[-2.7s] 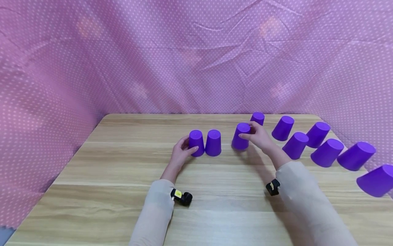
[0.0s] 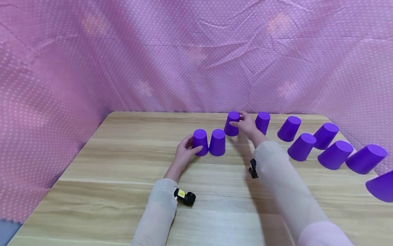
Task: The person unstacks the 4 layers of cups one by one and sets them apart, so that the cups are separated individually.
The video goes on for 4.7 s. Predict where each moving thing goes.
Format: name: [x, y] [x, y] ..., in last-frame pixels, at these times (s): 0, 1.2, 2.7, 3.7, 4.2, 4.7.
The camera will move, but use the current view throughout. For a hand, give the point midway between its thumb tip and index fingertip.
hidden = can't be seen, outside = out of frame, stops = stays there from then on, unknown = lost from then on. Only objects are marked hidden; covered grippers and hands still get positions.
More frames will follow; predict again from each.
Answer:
purple plastic cup: [217, 142] [217, 142] [218, 141] [255, 136] [266, 139] [267, 141]
right hand: [232, 117] [226, 126] [214, 134] [252, 128] [263, 131] [266, 134]

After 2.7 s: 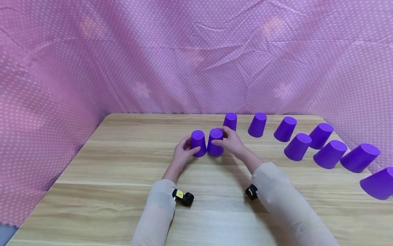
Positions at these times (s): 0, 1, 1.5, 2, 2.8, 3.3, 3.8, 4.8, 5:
purple plastic cup: [216, 142] [251, 136] [263, 139] stops
purple plastic cup: [198, 143] [198, 143] [198, 143] [198, 143] [198, 143] [199, 141] [206, 138] [225, 137] [228, 138]
left hand: [193, 142] [193, 142] [193, 142] [193, 142] [193, 141] [194, 139] [201, 135] [221, 134] [224, 135]
right hand: [212, 135] [249, 129] [260, 131] [262, 134] stops

